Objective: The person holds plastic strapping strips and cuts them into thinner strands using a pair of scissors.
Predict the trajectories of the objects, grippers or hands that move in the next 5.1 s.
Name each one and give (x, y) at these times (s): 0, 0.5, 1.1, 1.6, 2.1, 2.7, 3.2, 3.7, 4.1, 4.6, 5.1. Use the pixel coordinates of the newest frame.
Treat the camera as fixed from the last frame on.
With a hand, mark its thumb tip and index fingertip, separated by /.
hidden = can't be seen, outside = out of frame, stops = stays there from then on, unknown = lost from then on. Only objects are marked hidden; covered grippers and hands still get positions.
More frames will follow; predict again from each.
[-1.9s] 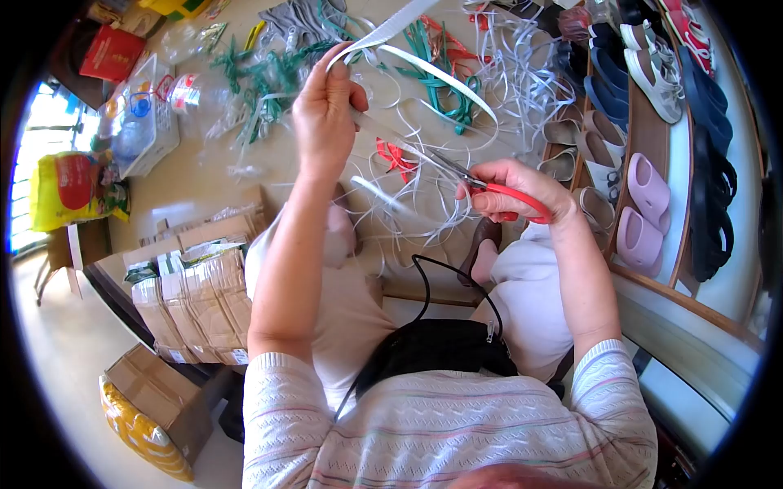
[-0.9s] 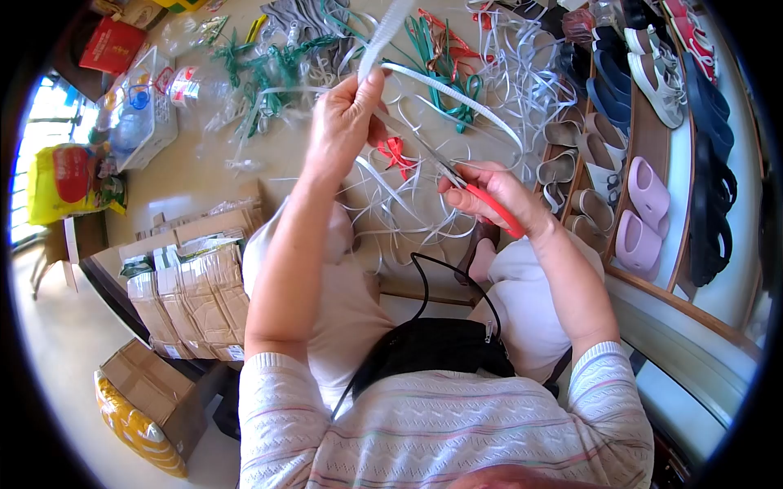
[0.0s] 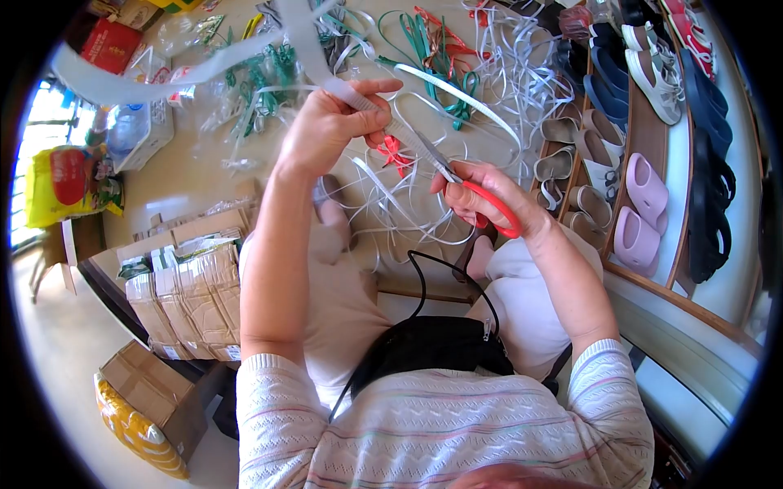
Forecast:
white plastic strapping strip: (362, 104) (362, 105) (351, 100) (367, 103) (364, 102) (373, 99) (377, 97) (388, 105) (390, 104) (384, 102) (381, 102)
left hand: (390, 115)/(395, 89) (390, 119)/(399, 93) (380, 95)/(371, 108) (395, 101)/(385, 117) (396, 101)/(392, 116) (382, 86)/(384, 102) (388, 91)/(391, 102) (399, 98)/(401, 110) (398, 99)/(398, 108) (395, 97)/(393, 107) (394, 97)/(390, 107)
right hand: (446, 191)/(440, 194) (441, 195)/(436, 199) (432, 198)/(434, 196) (432, 195)/(440, 189) (427, 193)/(432, 190) (430, 191)/(433, 193) (436, 185)/(436, 194) (443, 182)/(431, 191) stops

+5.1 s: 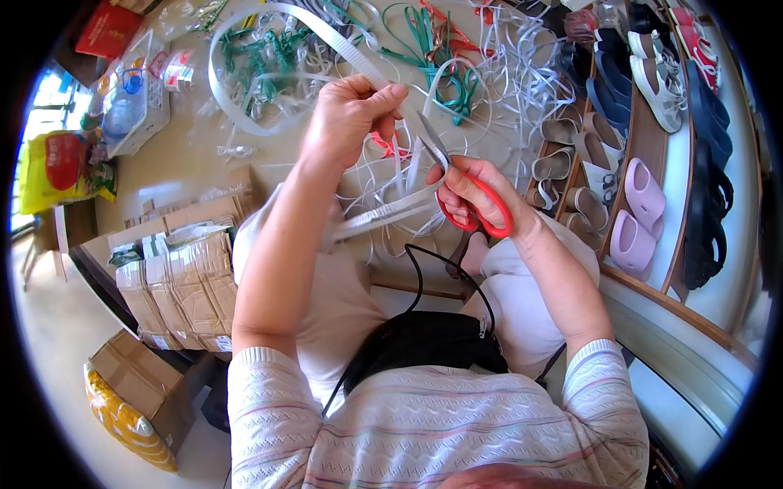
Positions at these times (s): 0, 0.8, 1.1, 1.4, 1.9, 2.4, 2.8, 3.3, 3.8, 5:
white plastic strapping strip: (389, 90) (384, 89) (394, 90) (390, 85) (391, 89) (386, 80) (398, 91) (390, 86) (388, 85) (372, 70)
left hand: (403, 87)/(398, 97) (399, 85)/(396, 94) (405, 87)/(403, 95) (395, 79)/(399, 85) (401, 84)/(400, 96) (401, 81)/(397, 95) (412, 88)/(414, 100) (397, 82)/(400, 90) (391, 82)/(387, 86) (378, 65)/(372, 73)
right hand: (449, 174)/(435, 186) (447, 175)/(434, 187) (451, 169)/(438, 186) (444, 176)/(445, 193) (438, 180)/(438, 190) (437, 184)/(444, 198) (439, 179)/(439, 185) (431, 177)/(429, 181) (424, 175)/(428, 182) (426, 179)/(440, 188)

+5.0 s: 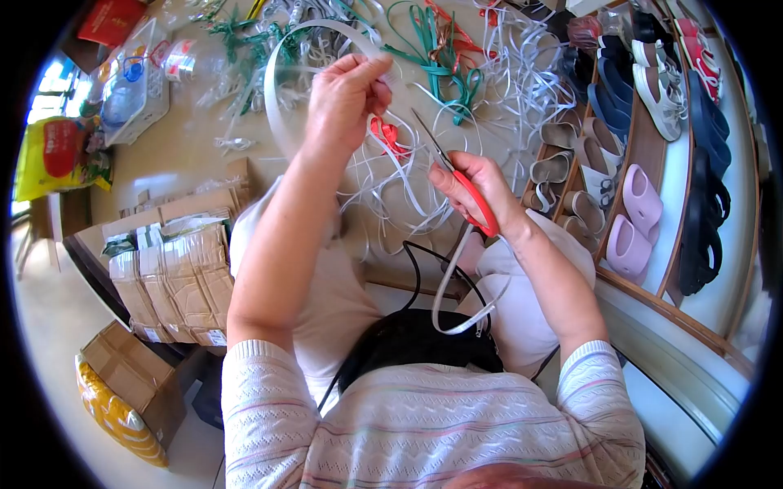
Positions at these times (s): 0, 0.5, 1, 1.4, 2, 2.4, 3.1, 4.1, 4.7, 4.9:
white plastic strapping strip: (380, 64) (387, 69) (379, 60) (380, 62) (387, 68) (379, 65) (389, 71) (380, 62) (396, 80) (391, 71)
left hand: (386, 59)/(380, 67) (396, 64)/(389, 76) (389, 54)/(383, 74) (391, 62)/(385, 78) (395, 64)/(389, 77) (391, 62)/(388, 76) (395, 66)/(396, 80) (389, 59)/(383, 74) (411, 76)/(401, 89) (405, 68)/(396, 79)

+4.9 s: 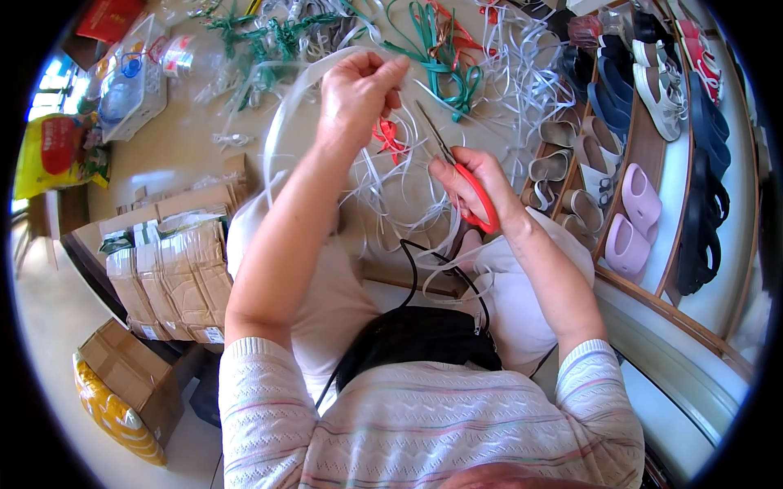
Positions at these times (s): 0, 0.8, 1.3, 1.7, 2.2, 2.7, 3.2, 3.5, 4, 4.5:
white plastic strapping strip: (391, 66) (400, 76) (400, 72) (383, 56) (397, 69) (405, 77) (393, 75) stops
left hand: (406, 64)/(396, 75) (415, 70)/(406, 83) (410, 65)/(409, 85) (391, 50)/(396, 72) (408, 62)/(407, 84) (415, 70)/(411, 87) (406, 72)/(408, 78) (400, 79)/(407, 74) (402, 89)/(403, 79) (404, 83)/(407, 73)

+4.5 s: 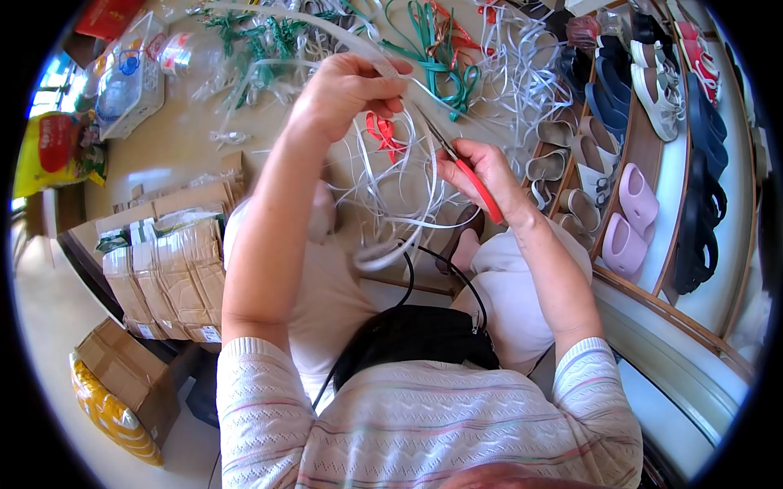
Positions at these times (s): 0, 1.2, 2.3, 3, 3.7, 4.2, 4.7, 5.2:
red-handled scissors: (455, 158) (458, 154) (472, 151) (465, 152) (464, 154) (457, 150) stops
white plastic strapping strip: (394, 78) (395, 79) (403, 83) (396, 79) (394, 74) (399, 73) (411, 80) (419, 88)
left hand: (404, 80)/(407, 71) (402, 79)/(399, 85) (413, 85)/(413, 83) (407, 79)/(402, 84) (398, 70)/(395, 80) (392, 64)/(390, 72) (402, 73)/(400, 79) (415, 89)/(411, 90)
right hand: (435, 169)/(439, 170) (437, 165)/(441, 162) (465, 167)/(455, 161) (446, 166)/(444, 157) (445, 169)/(449, 166) (436, 164)/(440, 163) (435, 159)/(451, 168) (434, 156)/(446, 162)

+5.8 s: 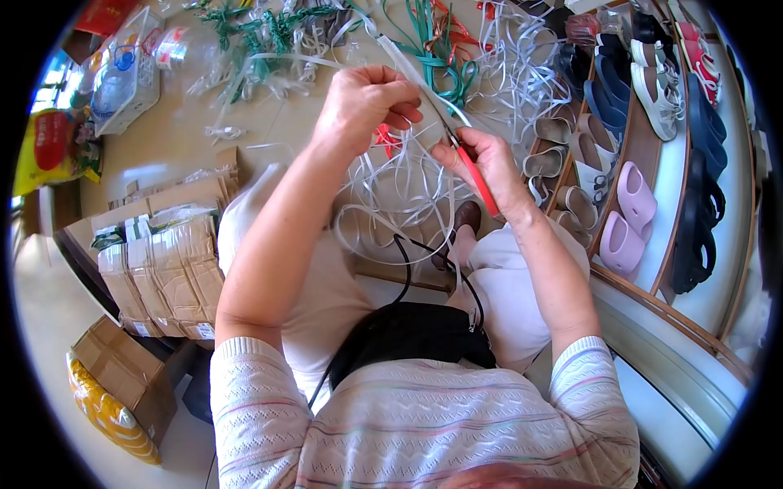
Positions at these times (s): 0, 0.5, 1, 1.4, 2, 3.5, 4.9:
red-handled scissors: (456, 144) (457, 144) (456, 143) (455, 141) (458, 136) (470, 128) (438, 197)
white plastic strapping strip: (421, 88) (423, 91) (425, 92) (431, 98) (448, 110) (477, 213) (423, 147)
left hand: (415, 84)/(409, 92) (423, 94)/(417, 104) (421, 94)/(418, 104) (427, 99)/(423, 108) (443, 107)/(441, 117) (411, 82)/(408, 89) (341, 67)/(337, 61)
right hand: (434, 153)/(445, 156) (434, 153)/(449, 158) (434, 153)/(446, 155) (430, 148)/(442, 156) (443, 136)/(436, 140) (454, 127)/(454, 142) (439, 191)/(429, 202)

